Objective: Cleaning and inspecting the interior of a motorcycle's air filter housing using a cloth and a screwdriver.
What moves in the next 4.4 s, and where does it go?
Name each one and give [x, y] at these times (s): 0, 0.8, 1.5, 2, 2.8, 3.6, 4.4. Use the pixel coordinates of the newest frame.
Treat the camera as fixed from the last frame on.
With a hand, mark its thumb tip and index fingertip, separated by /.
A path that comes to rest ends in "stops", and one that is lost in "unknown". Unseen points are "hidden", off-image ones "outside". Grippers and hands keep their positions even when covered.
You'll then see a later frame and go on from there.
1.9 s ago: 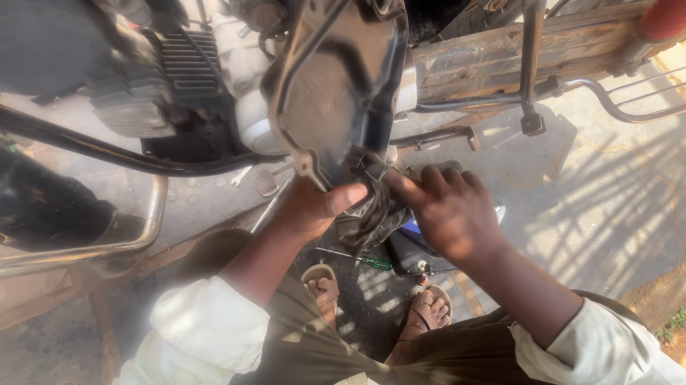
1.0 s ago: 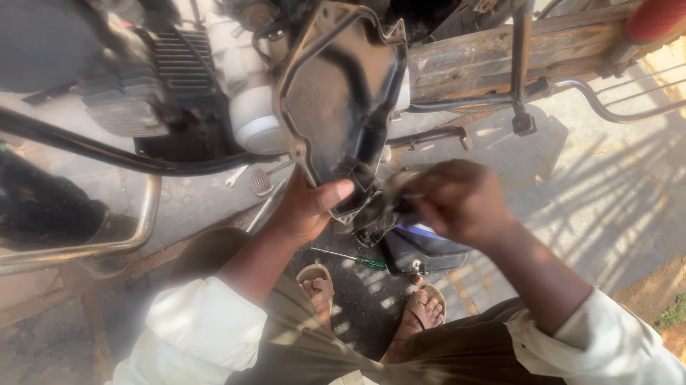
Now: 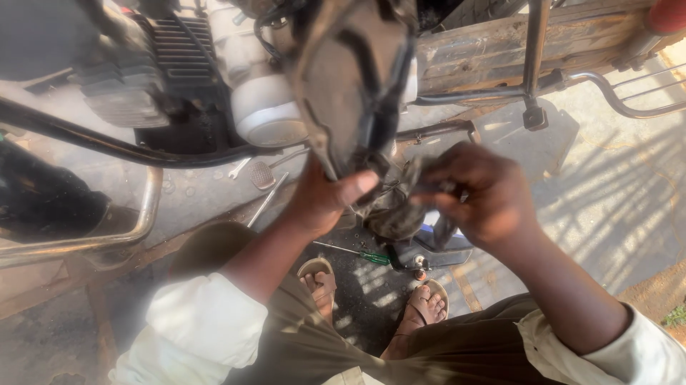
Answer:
black plastic air filter cover: [352, 86] [384, 111] [376, 110] [377, 114] [344, 99] [346, 105] [350, 105]
dirty patterned cloth: [397, 205] [394, 193] [391, 221] [397, 209] [385, 210] [385, 213] [399, 239]
left hand: [381, 189]/[374, 119] [394, 218]/[395, 152] [377, 211]/[388, 164] [369, 206]/[363, 126] [340, 180]/[362, 128] [302, 129]/[350, 102] [363, 209]/[366, 180]
right hand: [423, 200]/[427, 193] [387, 207]/[380, 179] [410, 218]/[380, 174] [414, 188]/[400, 152] [397, 204]/[376, 164] [386, 199]/[380, 172] [408, 262]/[375, 187]

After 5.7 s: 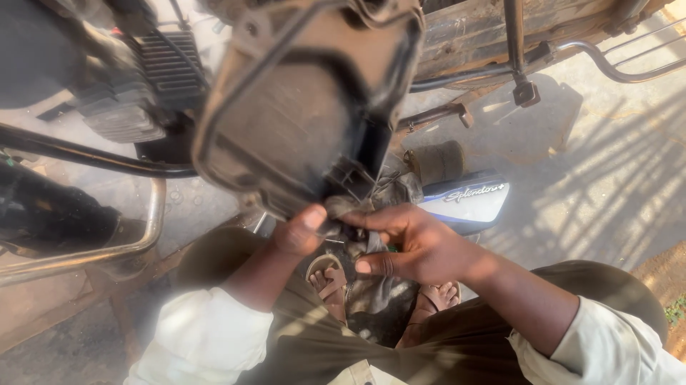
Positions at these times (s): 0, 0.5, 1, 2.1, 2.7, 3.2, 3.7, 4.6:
black plastic air filter cover: [311, 107] [285, 108] [321, 124] [360, 125] [369, 124] [391, 161] [389, 162] [365, 136]
dirty patterned cloth: [384, 241] [361, 221] [375, 228] [372, 200] [376, 200] hidden hidden hidden
left hand: [321, 216]/[323, 181] [304, 200]/[317, 147] [316, 162]/[344, 128] [353, 201]/[366, 160] [369, 225]/[370, 160] [396, 247]/[357, 135] [389, 241]/[357, 142] [372, 224]/[362, 141]
right hand: [360, 267]/[335, 228] [343, 268]/[322, 214] [390, 202]/[375, 192] [384, 222]/[359, 192] [366, 219]/[376, 170] [359, 222]/[366, 176] [359, 217]/[384, 148] [354, 205]/[366, 166]

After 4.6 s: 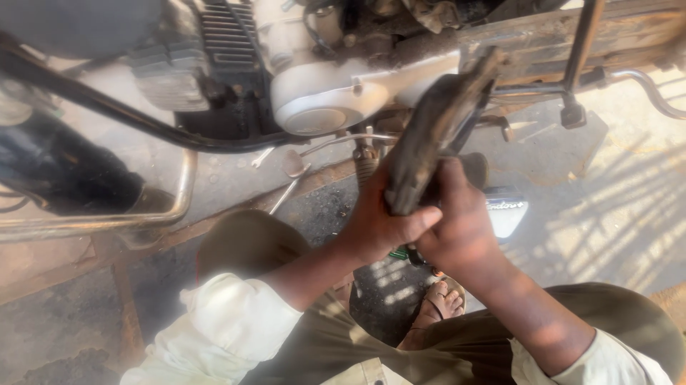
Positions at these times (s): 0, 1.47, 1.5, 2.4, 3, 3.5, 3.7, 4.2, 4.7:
black plastic air filter cover: [439, 134] [436, 129] [433, 129] [462, 132] [444, 128] [446, 106] [424, 101] [398, 82] [417, 86]
dirty patterned cloth: hidden [511, 189] [521, 188] hidden hidden hidden hidden hidden [510, 175]
green-handled screwdriver: [397, 253] [397, 253] [397, 253] hidden hidden hidden [475, 253] [460, 242] [496, 186]
left hand: [433, 225]/[430, 138] [417, 209]/[416, 150] [410, 206]/[414, 156] [358, 191]/[397, 171] [400, 178]/[399, 195] [377, 177]/[388, 200] [365, 160]/[402, 148] [309, 129]/[362, 115] [339, 138]/[383, 120]
right hand: [407, 203]/[429, 165] [492, 183]/[486, 175] [501, 176]/[495, 178] [442, 198]/[439, 188] [399, 230]/[396, 222] [447, 277]/[446, 274] [485, 256]/[473, 250] [528, 304]/[488, 248] [493, 205]/[510, 175]

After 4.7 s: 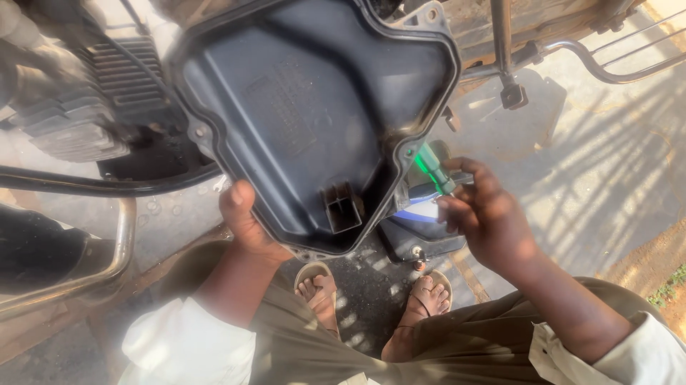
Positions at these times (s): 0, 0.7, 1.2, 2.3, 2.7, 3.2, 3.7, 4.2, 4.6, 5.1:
black plastic air filter cover: [311, 118] [306, 131] [273, 115] [321, 129] [377, 151] [344, 141] [335, 151] [349, 154] [359, 153] [353, 158]
green-handled screwdriver: [442, 182] [426, 195] [499, 174] [490, 181] [559, 103] [555, 184] [539, 212] [497, 233] [479, 248] [475, 223]
left hand: [242, 188]/[286, 158] [233, 222]/[264, 185] [202, 201]/[241, 159] [248, 200]/[304, 152] [299, 242]/[332, 224] [278, 199]/[333, 169] [284, 169]/[348, 147] [318, 178]/[365, 161] [337, 186]/[384, 179] [339, 192]/[381, 177]
right hand: [441, 202]/[452, 169] [426, 212]/[429, 193] [500, 181]/[496, 175] [475, 185]/[480, 181] [534, 124]/[520, 106] [616, 188]/[531, 141] [630, 202]/[578, 167] [535, 246]/[496, 247] [409, 232]/[415, 233] [408, 237]/[407, 230]

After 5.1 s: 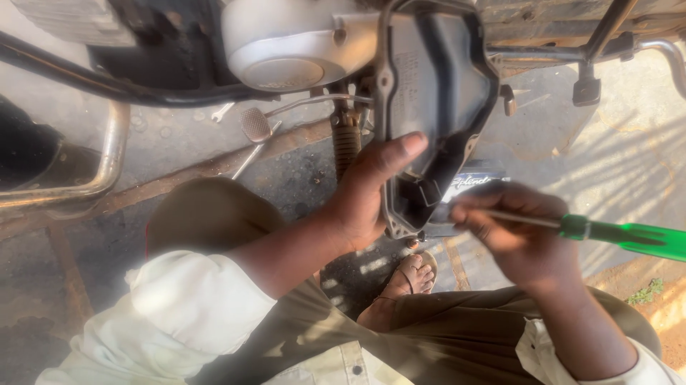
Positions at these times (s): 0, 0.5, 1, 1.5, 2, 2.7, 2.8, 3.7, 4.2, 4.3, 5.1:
black plastic air filter cover: [432, 112] [440, 116] [441, 112] [427, 119] [425, 119] [439, 119] [432, 119] [496, 120] [504, 137] [505, 132] [500, 118]
green-handled screwdriver: [563, 226] [578, 219] [568, 225] [544, 249] [507, 295] [526, 301] [515, 296] [548, 335] [576, 334] [546, 331] [533, 317]
left hand: [416, 151]/[446, 144] [420, 143]/[450, 155] [418, 148]/[455, 158] [406, 136]/[445, 143] [413, 130]/[443, 142] [414, 137]/[444, 136] [410, 144]/[441, 139] [439, 226]/[437, 129] [440, 233]/[446, 144] [433, 233]/[447, 148] [425, 225]/[444, 132]
right hand: [456, 220]/[455, 212] [471, 214]/[475, 211] [478, 210]/[476, 208] [457, 218]/[456, 223] [450, 248]/[453, 225] [447, 265]/[463, 235] [444, 236]/[446, 220] [488, 286]/[489, 262] [498, 283]/[494, 262] [483, 275]/[479, 251] [464, 265]/[463, 243]

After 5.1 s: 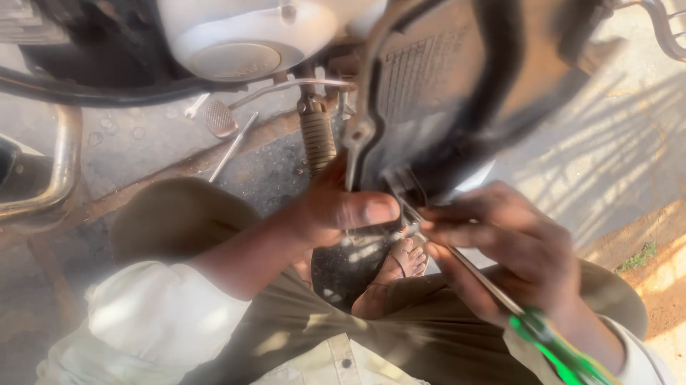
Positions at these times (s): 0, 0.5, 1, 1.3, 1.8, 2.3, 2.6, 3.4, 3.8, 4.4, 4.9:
black plastic air filter cover: [466, 96] [494, 114] [424, 99] [427, 98] [412, 94] [402, 92] [410, 94] [406, 94] [412, 95] [420, 93] [413, 92]
green-handled screwdriver: [509, 305] [540, 302] [473, 307] [514, 287] [518, 299] [493, 295] [497, 297] [501, 302] [500, 312] [500, 299] [503, 297]
left hand: [393, 217]/[414, 116] [407, 244]/[432, 139] [412, 171]/[418, 115] [420, 174]/[408, 110] [401, 172]/[400, 116] [397, 172]/[396, 119] [407, 170]/[407, 121] [402, 173]/[394, 110] [405, 186]/[400, 112] stops
right hand: [439, 254]/[435, 232] [460, 245]/[453, 219] [424, 237]/[424, 215] [435, 234]/[437, 217] [438, 237]/[440, 218] [420, 237]/[424, 221] [423, 237]/[418, 219] [424, 234]/[424, 221] [425, 241]/[430, 225] [430, 239]/[430, 218] [431, 238]/[430, 222]

